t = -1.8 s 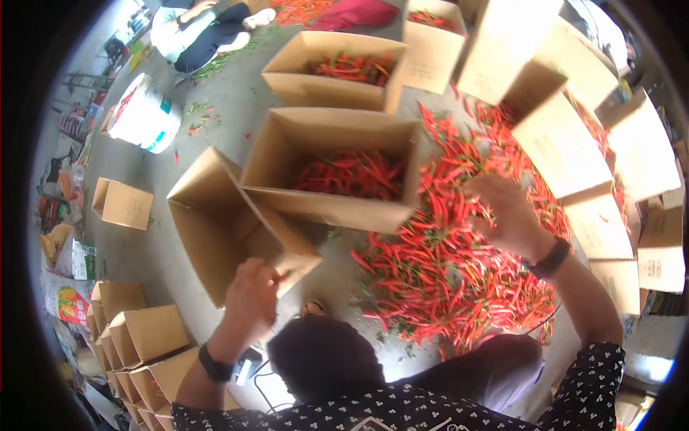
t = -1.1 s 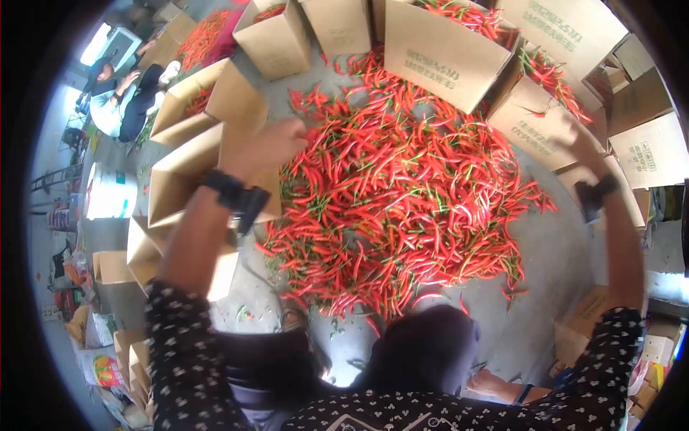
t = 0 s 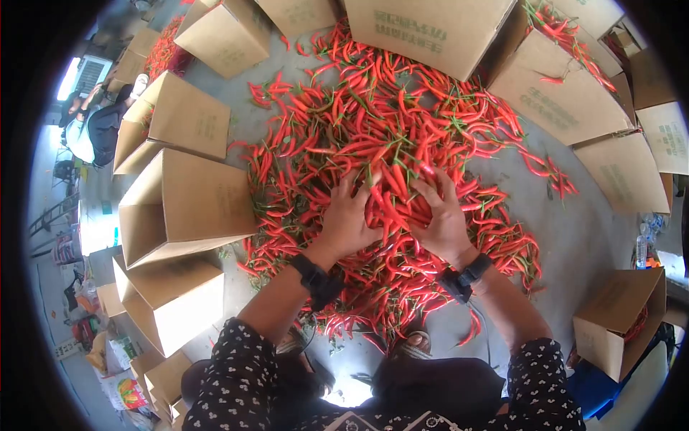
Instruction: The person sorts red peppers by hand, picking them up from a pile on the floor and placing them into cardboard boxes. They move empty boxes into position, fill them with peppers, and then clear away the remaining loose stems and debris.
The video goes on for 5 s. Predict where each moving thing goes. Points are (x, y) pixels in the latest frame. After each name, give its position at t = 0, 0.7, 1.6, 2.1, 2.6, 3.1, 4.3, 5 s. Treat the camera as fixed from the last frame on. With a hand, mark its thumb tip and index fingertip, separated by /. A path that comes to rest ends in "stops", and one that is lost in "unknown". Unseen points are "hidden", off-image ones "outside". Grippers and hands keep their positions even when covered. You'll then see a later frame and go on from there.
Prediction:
bunch of red peppers: (394, 192) (396, 217) (97, 225) hidden hidden hidden hidden hidden
bunch of red peppers: hidden hidden hidden hidden (389, 309) (387, 273) (381, 275) (85, 246)
left hand: (380, 227)/(371, 167) (388, 240)/(382, 191) (108, 236)/(92, 214) (147, 235)/(145, 211) (350, 329)/(365, 280) (367, 287)/(380, 243) (370, 292)/(383, 253) (104, 258)/(77, 231)
right hand: (411, 223)/(416, 176) (403, 239)/(413, 191) (110, 254)/(82, 218) (369, 217)/(387, 163) (406, 331)/(437, 280) (400, 292)/(401, 253) (389, 294)/(384, 255) (110, 252)/(70, 232)

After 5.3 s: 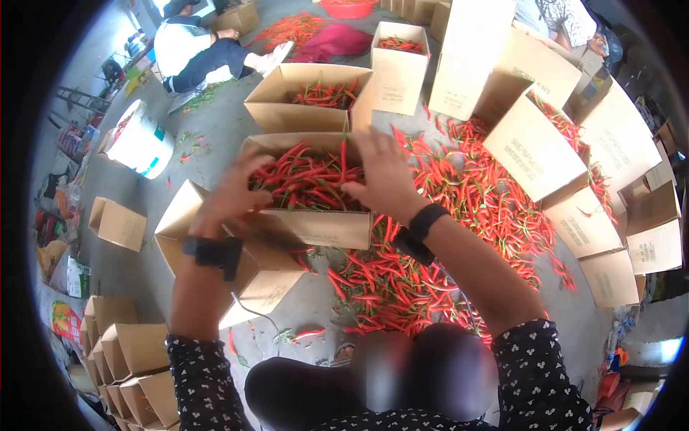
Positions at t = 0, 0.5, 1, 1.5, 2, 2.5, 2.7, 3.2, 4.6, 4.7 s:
cardboard box of red peppers: (307, 192) (358, 195) (602, 294) (578, 372) (587, 359) stops
left hand: (266, 193)/(267, 161) (266, 178)/(266, 170) (590, 272)/(588, 265) (491, 367)/(499, 363) (488, 301)/(496, 288) (399, 294)/(375, 284) (405, 353)/(402, 348) (464, 302)/(463, 298) (239, 365)/(234, 359) (245, 362)/(236, 356)
right hand: (348, 191)/(351, 145) (427, 226)/(428, 229) (618, 350)/(620, 342) (585, 415)/(589, 415) (571, 342)/(581, 334) (518, 290)/(527, 277) (466, 365)/(459, 359) (486, 312)/(482, 301) (463, 347)/(463, 338) (471, 346)/(468, 341)

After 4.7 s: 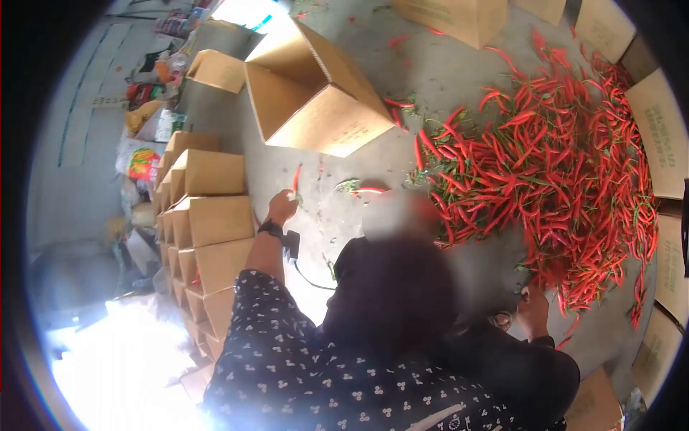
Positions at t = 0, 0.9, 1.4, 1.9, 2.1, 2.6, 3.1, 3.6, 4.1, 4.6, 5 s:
open cardboard box: (314, 88) (314, 88) (314, 88) (314, 88) (309, 89) (312, 75) (517, 170) (656, 350) (652, 344) (629, 361) (629, 361)
left hand: (298, 200)/(293, 192) (421, 120)/(423, 100) (453, 139)/(457, 132) (420, 106)/(424, 105) (303, 49)/(296, 45) (292, 80)/(289, 70) unknown
right hand: (524, 301)/(525, 293) (546, 308)/(549, 300) (565, 332)/(570, 325) (592, 275)/(615, 291) (592, 243)/(619, 261) (630, 276)/(645, 285) unknown

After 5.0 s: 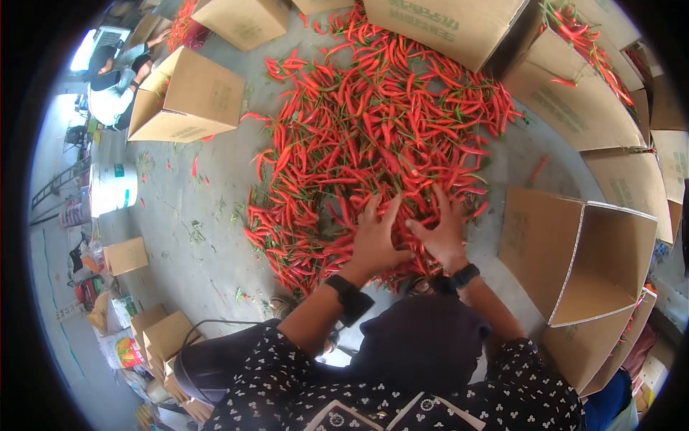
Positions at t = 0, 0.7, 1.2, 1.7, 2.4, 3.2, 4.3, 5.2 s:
bunch of red peppers: (411, 215) (406, 212) (426, 194) hidden (585, 239) hidden hidden hidden
bunch of red peppers: hidden hidden hidden hidden (416, 139) (401, 117) (408, 158) hidden
left hand: (404, 252)/(388, 191) (408, 243)/(388, 186) (416, 254)/(412, 199) unknown
right hand: (411, 222)/(438, 184) (404, 219)/(424, 188) (421, 225)/(440, 196) unknown

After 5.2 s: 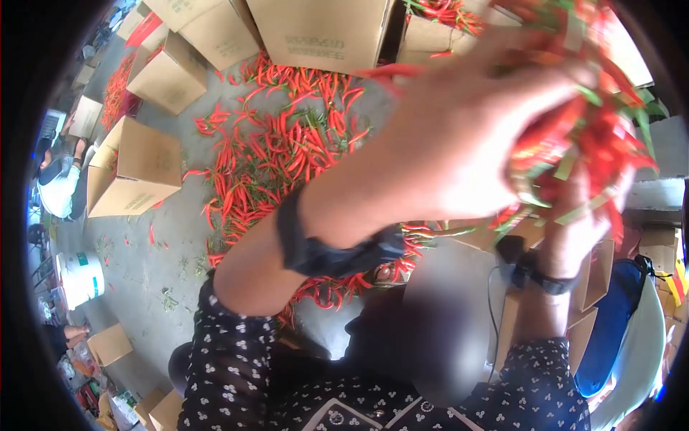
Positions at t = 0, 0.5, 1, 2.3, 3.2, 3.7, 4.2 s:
bunch of red peppers: (576, 124) (506, 154) hidden hidden hidden hidden hidden
bunch of red peppers: hidden hidden hidden hidden (332, 216) (332, 235) (330, 197)
left hand: (531, 160)/(581, 90) (522, 208)/(521, 200) (260, 187)/(229, 174) (256, 195)/(220, 187) (316, 235)/(311, 196) (317, 275)/(308, 217) (316, 222)/(305, 170)
right hand: (569, 149)/(599, 127) (545, 190)/(553, 158) (338, 96)/(347, 79) (272, 162)/(261, 157) (335, 228)/(324, 194) (344, 255)/(338, 203) (346, 218)/(332, 176)

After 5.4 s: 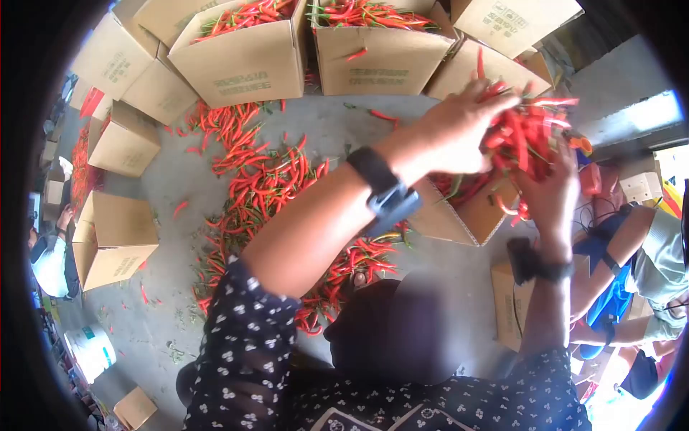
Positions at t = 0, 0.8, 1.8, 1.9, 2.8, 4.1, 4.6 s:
bunch of red peppers: (523, 131) (454, 151) stops
bunch of red peppers: hidden hidden (279, 238) (283, 245) (268, 251) (255, 220) (305, 176)
left hand: (483, 151)/(513, 105) (257, 333)/(225, 334) (288, 264)/(249, 236) (291, 269)/(253, 240) (284, 268)/(244, 249) (237, 240)/(234, 228) (259, 253)/(257, 247)
right hand: (506, 168)/(534, 128) (351, 283)/(340, 232) (298, 233)/(272, 206) (300, 245)/(272, 217) (286, 262)/(255, 233) (262, 229)/(254, 211) (309, 147)/(298, 153)

